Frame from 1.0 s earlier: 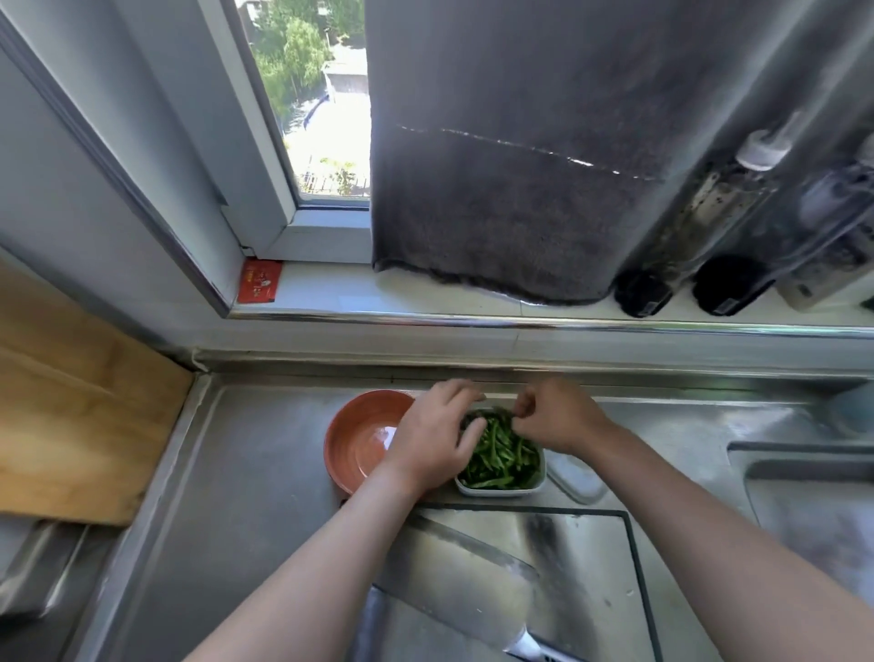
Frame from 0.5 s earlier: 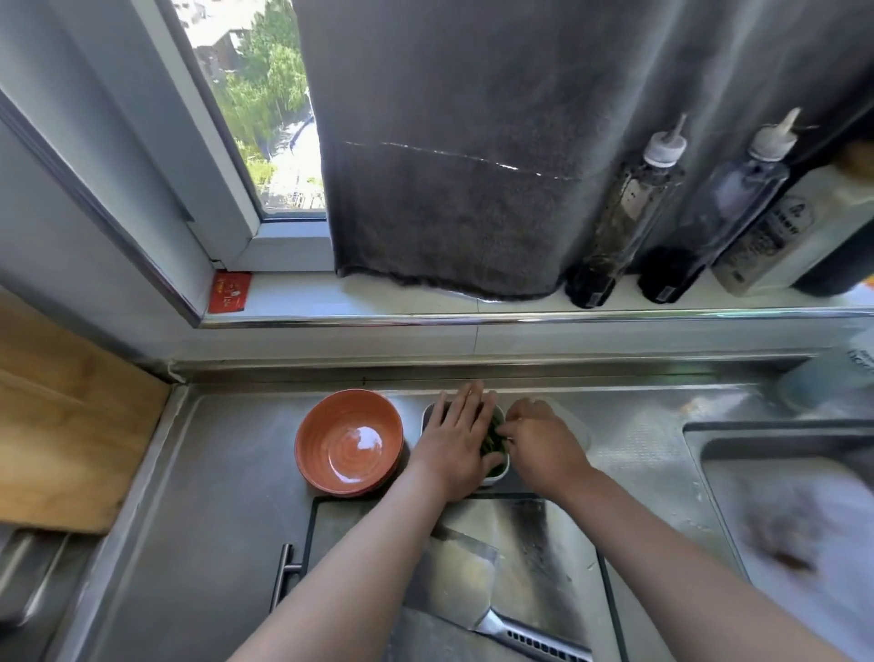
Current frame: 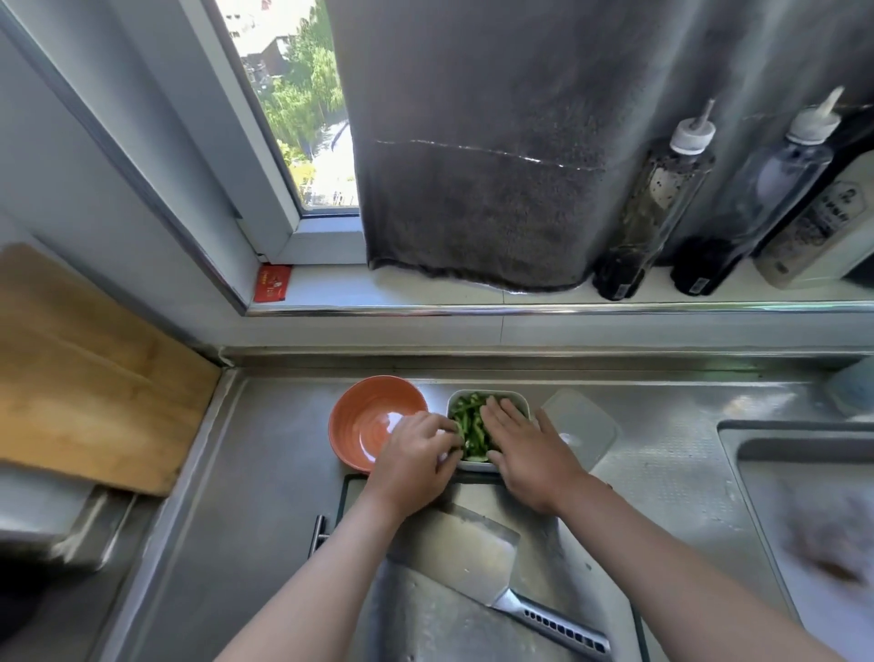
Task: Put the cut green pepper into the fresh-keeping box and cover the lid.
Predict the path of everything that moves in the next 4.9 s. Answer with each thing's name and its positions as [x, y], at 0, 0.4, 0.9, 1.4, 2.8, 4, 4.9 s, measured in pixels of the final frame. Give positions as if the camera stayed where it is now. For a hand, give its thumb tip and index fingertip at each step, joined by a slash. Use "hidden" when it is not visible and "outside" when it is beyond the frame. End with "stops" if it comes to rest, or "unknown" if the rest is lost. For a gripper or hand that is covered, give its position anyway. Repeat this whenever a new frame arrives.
translucent plastic box lid: [576, 430] [576, 430] [581, 421] [528, 360] [474, 429] stops
left hand: [459, 448]/[460, 444] [465, 443]/[473, 439] [505, 411]/[500, 378] [493, 356]/[488, 328] [486, 417]/[470, 379] [482, 422]/[470, 388] [476, 442]/[467, 402]
right hand: [491, 445]/[483, 402] [557, 446]/[554, 408] [550, 457]/[555, 406] [572, 348]/[572, 314] [497, 479]/[487, 385] [499, 414]/[502, 383] [493, 437]/[504, 387]

